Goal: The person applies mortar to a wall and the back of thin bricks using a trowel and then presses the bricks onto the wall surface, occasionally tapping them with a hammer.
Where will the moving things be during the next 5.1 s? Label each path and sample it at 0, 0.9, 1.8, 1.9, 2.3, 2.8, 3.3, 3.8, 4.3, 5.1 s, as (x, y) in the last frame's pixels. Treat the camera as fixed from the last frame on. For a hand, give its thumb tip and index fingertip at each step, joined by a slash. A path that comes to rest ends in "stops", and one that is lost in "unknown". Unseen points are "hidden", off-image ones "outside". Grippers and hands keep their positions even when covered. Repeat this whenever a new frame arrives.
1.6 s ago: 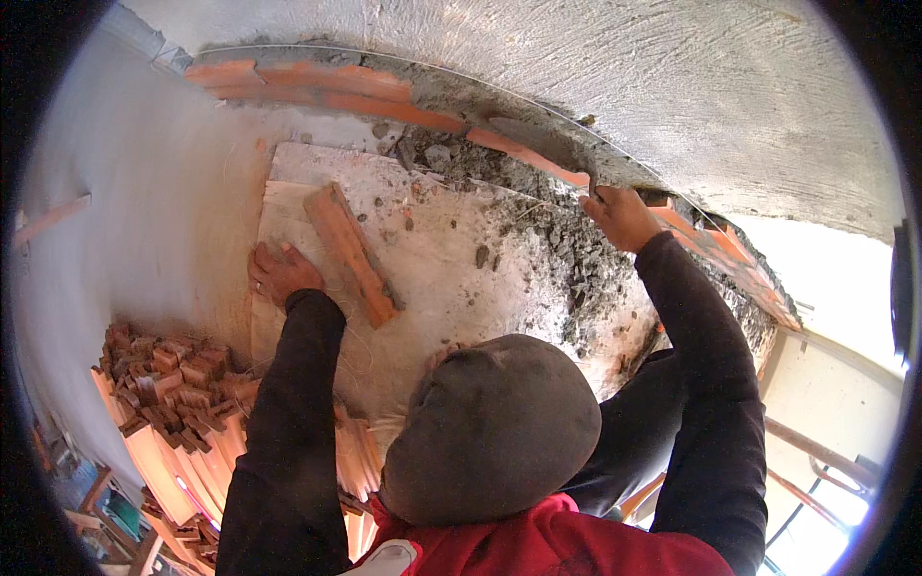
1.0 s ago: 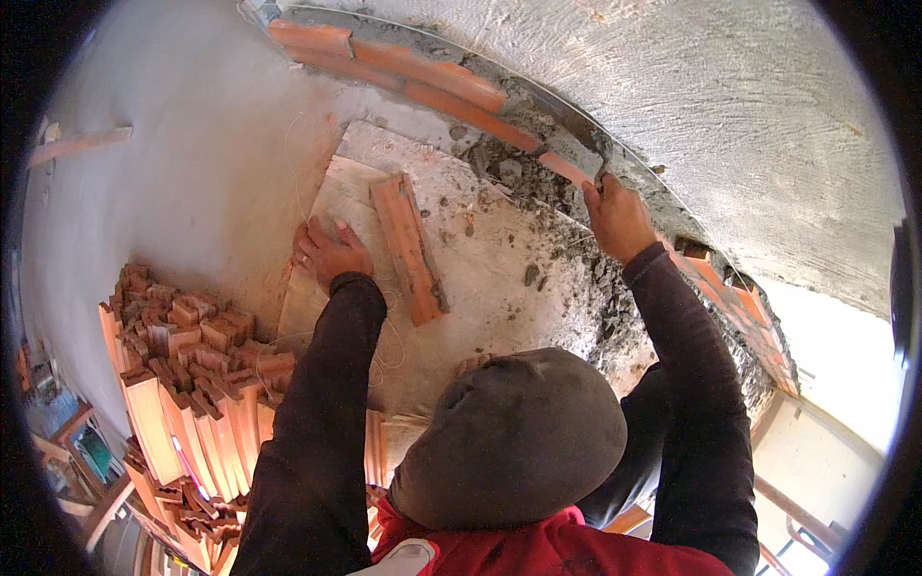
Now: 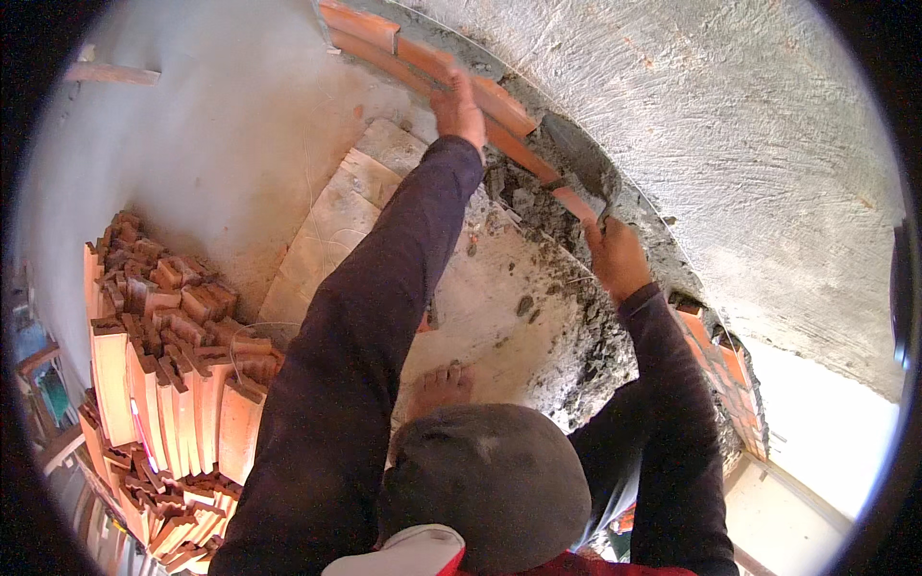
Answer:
metal trowel with wooden handle: (583, 161) (562, 152) (554, 310) (541, 306) (540, 300) (559, 332) (572, 271) (627, 336) (661, 513) (633, 390)
long thin terracotta brick: (468, 86) (430, 107) (546, 280) (542, 284) (521, 273) (332, 213) (335, 241) (332, 264) stops
left hand: (449, 72)/(437, 89) (433, 91)/(438, 99) (530, 288)/(516, 255) (525, 294)/(511, 263) (495, 280)/(475, 245) (339, 224)/(305, 224) (350, 251)/(306, 244) (508, 207)/(489, 153) (496, 177)/(501, 142) (507, 193)/(516, 175)
right hand: (585, 225)/(601, 234) (566, 216)/(579, 225) (542, 388)/(551, 384) (526, 377)/(534, 375) (529, 365)/(536, 362) (593, 368)/(599, 370) (594, 301)/(599, 314) (647, 377)/(650, 383) (649, 540)/(637, 547) (625, 442)/(630, 438)

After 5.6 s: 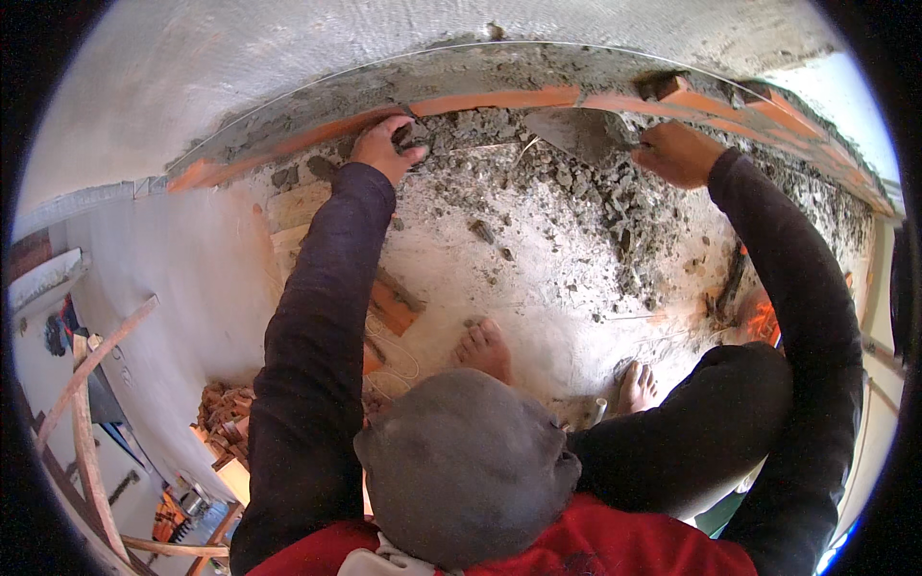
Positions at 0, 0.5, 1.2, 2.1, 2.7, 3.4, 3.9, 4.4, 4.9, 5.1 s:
metal trowel with wooden handle: (583, 135) (470, 130) (585, 198) (819, 380) (715, 261) (666, 250) (673, 319) (673, 347) (621, 327) (621, 330)
left hand: (419, 154)/(404, 123) (419, 166)/(403, 118) (540, 206)/(539, 148) (784, 334)/(795, 298) (289, 198)/(248, 193) (318, 151)/(300, 139) (318, 140)/(303, 133) (340, 127)/(331, 121) (802, 309)/(799, 292) (782, 320)/(787, 308)
right hand: (631, 158)/(650, 160) (497, 145)/(524, 144) (633, 227)/(647, 226) (796, 421)/(808, 410) (761, 341)/(767, 310) (712, 328)/(713, 302) (680, 387)/(680, 369) (671, 399)/(666, 392) (623, 374)/(611, 361) (621, 375)/(611, 364)

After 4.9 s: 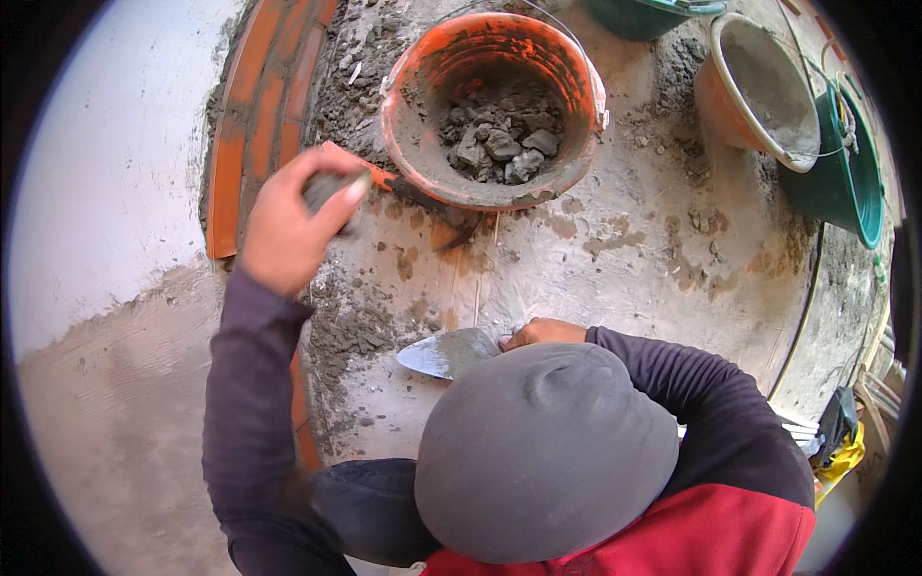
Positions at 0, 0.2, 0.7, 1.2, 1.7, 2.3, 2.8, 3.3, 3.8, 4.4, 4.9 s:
metal trowel with wooden handle: (455, 354) (459, 354) (477, 342) (397, 336) (282, 449) (291, 469) (294, 482) (296, 486) (296, 486) (297, 486) (306, 484)
left hand: (352, 195)/(346, 187) (455, 127)/(445, 106) (446, 295)/(432, 305) (360, 486)/(382, 471) (321, 493)/(327, 483) (312, 503)/(312, 501) (313, 499)/(315, 499) (317, 501)/(319, 499) (321, 499)/(322, 496) (324, 496)/(323, 494) (332, 503)/(329, 496)
right hand: (509, 362)/(504, 357) (513, 360)/(510, 355) (531, 353)/(513, 336) (469, 343)/(452, 322) (304, 440)/(293, 436) (313, 460)/(304, 455) (311, 470)/(302, 465) (308, 473)/(300, 467) (308, 477)/(298, 465) (311, 474)/(303, 468) (321, 475)/(312, 471)

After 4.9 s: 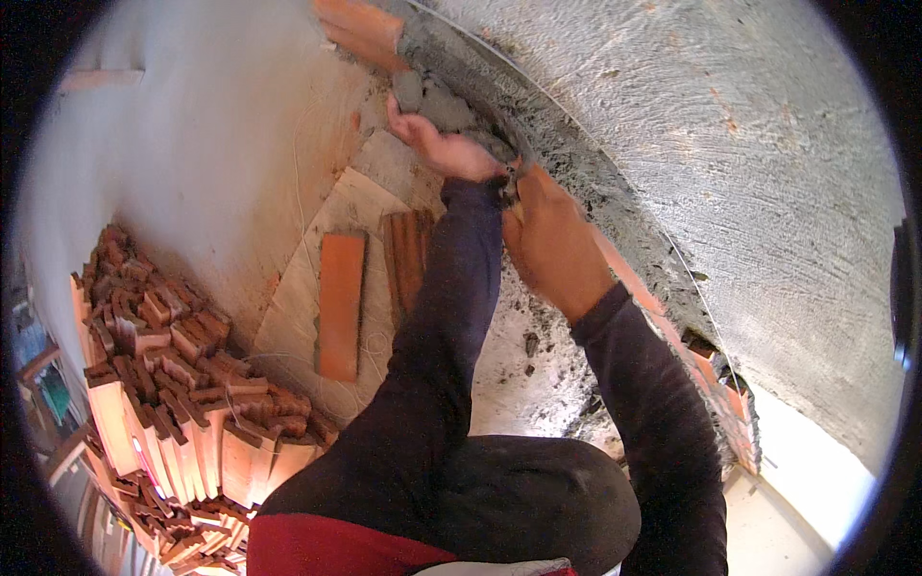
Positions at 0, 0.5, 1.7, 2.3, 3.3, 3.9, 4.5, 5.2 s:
metal trowel with wooden handle: (490, 115) (703, 327) (660, 523) (580, 208) (484, 70) (399, 27) (411, 118) (706, 557)
short thin terracotta brick: (360, 20) (360, 20) (360, 20) (360, 20) (344, 14) (296, 22) (362, 108) (704, 514)
left hand: (394, 120)/(391, 89) (657, 280)/(656, 229) (659, 526)/(634, 515) (335, 35)/(349, 52) outside/(382, 7) (332, 6)/(323, 15) (344, 103)/(394, 76) (722, 474)/(708, 472)
right hand: (510, 210)/(522, 185) (653, 428)/(667, 415) (618, 553)/(632, 543) (588, 329)/(591, 289) (490, 165)/(501, 148) (418, 107)/(429, 108) (447, 223)/(460, 193) outside/(667, 565)

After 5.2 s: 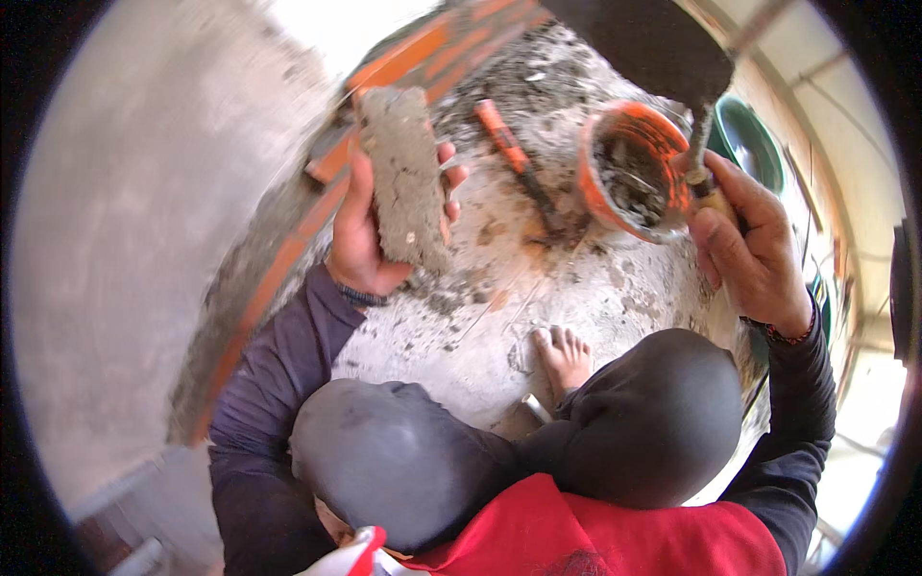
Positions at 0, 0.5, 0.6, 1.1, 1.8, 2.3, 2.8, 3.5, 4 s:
metal trowel with wooden handle: (663, 50) (742, 185) (728, 185) (687, 165) (660, 182) (681, 180) (560, 187) (334, 232) (272, 321)
short thin terracotta brick: (403, 176) (640, 151) (643, 155) (641, 134) (663, 155) (638, 143) (554, 108) (287, 478) (294, 469)
left hand: (347, 155)/(424, 129) (664, 154)/(642, 134) (665, 156)/(641, 135) (634, 100)/(628, 113) (660, 129)/(649, 127) (629, 114)/(632, 128) (590, 98)/(583, 107) (270, 462)/(283, 469) (284, 452)/(299, 453)
right hand: (697, 221)/(683, 161) (724, 260)/(719, 240) (711, 258)/(703, 239) (680, 252)/(676, 228) (662, 265)/(665, 247) (657, 265)/(659, 252) (693, 255)/(684, 247) (424, 236)/(404, 209) (310, 314)/(306, 293)

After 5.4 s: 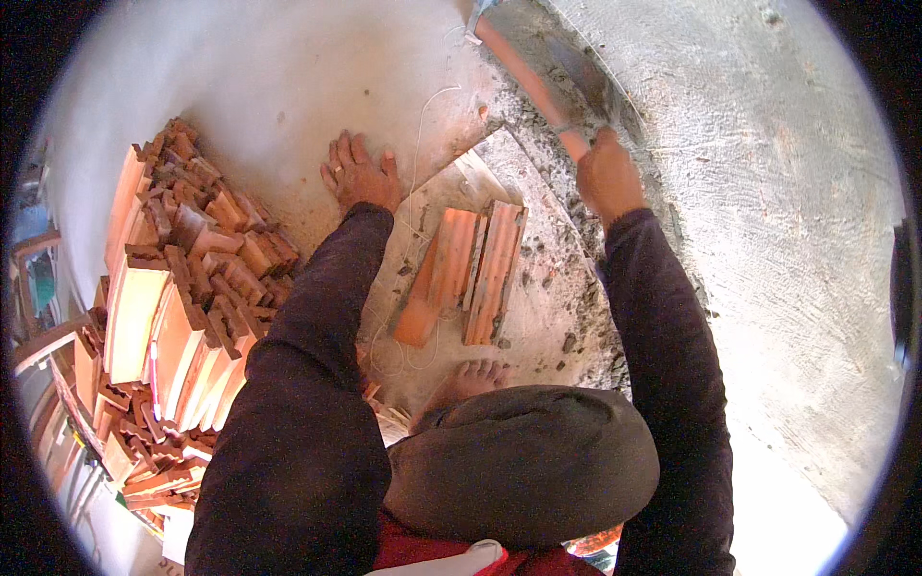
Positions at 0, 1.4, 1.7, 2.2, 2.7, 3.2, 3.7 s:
metal trowel with wooden handle: (588, 84) (568, 69) (574, 76) (557, 58) (581, 93) (522, 118) (525, 113)
right hand: (587, 149)/(600, 143) (569, 127)/(584, 131) (579, 146)/(588, 145) (556, 119)/(572, 119) (582, 158)/(593, 160) (522, 160)/(521, 178) (524, 151)/(516, 172)

